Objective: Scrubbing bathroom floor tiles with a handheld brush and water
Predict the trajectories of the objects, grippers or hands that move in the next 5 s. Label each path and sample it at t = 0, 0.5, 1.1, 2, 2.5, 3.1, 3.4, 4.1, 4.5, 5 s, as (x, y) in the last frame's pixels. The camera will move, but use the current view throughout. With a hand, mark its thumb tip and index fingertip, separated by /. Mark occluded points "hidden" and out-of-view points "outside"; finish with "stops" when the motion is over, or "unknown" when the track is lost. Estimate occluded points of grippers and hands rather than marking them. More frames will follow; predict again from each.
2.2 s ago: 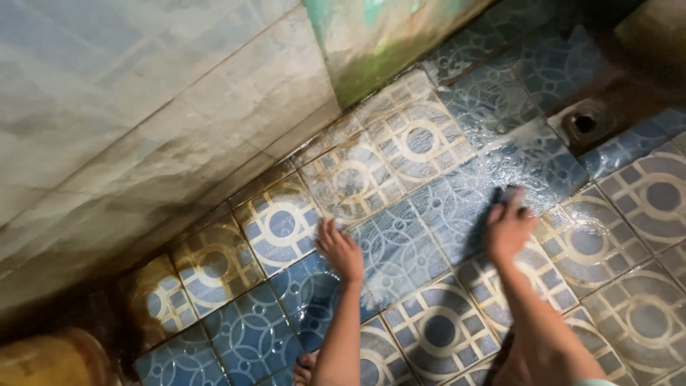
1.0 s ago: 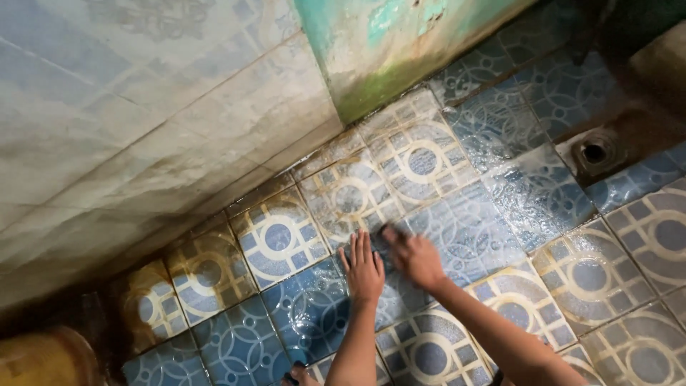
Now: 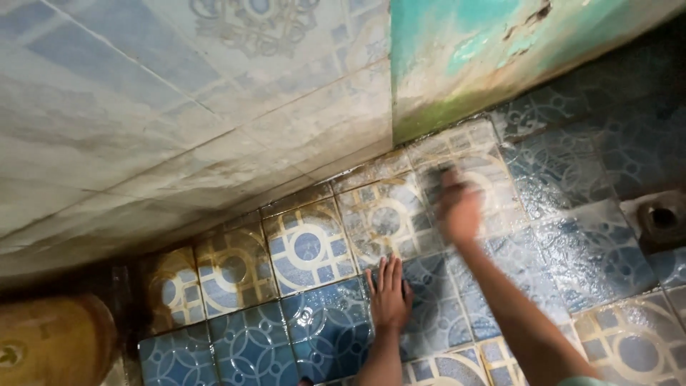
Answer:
black scrub brush: (446, 181) (478, 145) (471, 154) (339, 204) (360, 239) (354, 233) (349, 190) (353, 256) (456, 179) (460, 198)
left hand: (405, 282)/(399, 258) (412, 284)/(406, 261) (413, 285)/(404, 259) (405, 278)/(399, 257) (350, 288)/(328, 278) (353, 283)/(332, 275) (351, 283)/(330, 276) (351, 285)/(328, 277) (353, 285)/(333, 272) (351, 284)/(335, 269)
right hand: (450, 207)/(463, 192) (464, 152)/(480, 130) (462, 154)/(483, 140) (340, 221)/(326, 203) (363, 260)/(365, 250) (352, 249)/(351, 238) (351, 212)/(350, 198) (353, 277)/(359, 268) (447, 190)/(458, 182) (448, 214)/(455, 199)

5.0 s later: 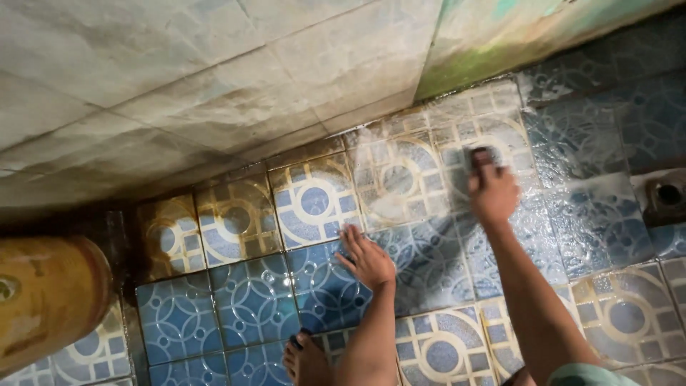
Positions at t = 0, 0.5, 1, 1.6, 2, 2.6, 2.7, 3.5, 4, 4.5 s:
black scrub brush: (483, 163) (488, 198) (409, 235) (404, 251) (476, 231) (491, 248) (415, 263) (467, 199) (417, 185) (385, 188)
left hand: (368, 241)/(354, 225) (367, 237)/(362, 219) (368, 236)/(365, 216) (367, 234)/(364, 216) (374, 233)/(364, 216) (374, 234)/(365, 218) (374, 232)/(366, 217) (373, 232)/(364, 215) (374, 232)/(371, 213) (375, 231)/(375, 211)
right hand: (469, 178)/(478, 164) (480, 213)/(486, 194) (405, 255)/(402, 230) (400, 272)/(397, 247) (466, 246)/(477, 227) (482, 261)/(491, 242) (415, 281)/(415, 259) (461, 217)/(466, 213) (414, 204)/(415, 189) (382, 208)/(371, 188)

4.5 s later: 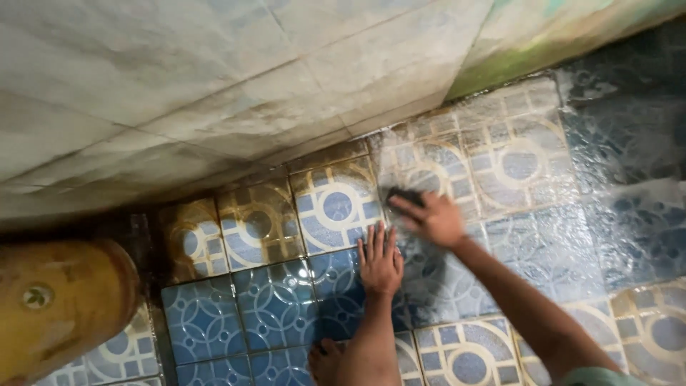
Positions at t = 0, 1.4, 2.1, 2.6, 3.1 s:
black scrub brush: (405, 200) (564, 164) (432, 200) (407, 221) (428, 184)
right hand: (401, 221)/(390, 201) (545, 171)/(569, 151) (436, 225)/(436, 194) (407, 244)/(402, 221) (421, 195)/(429, 182)

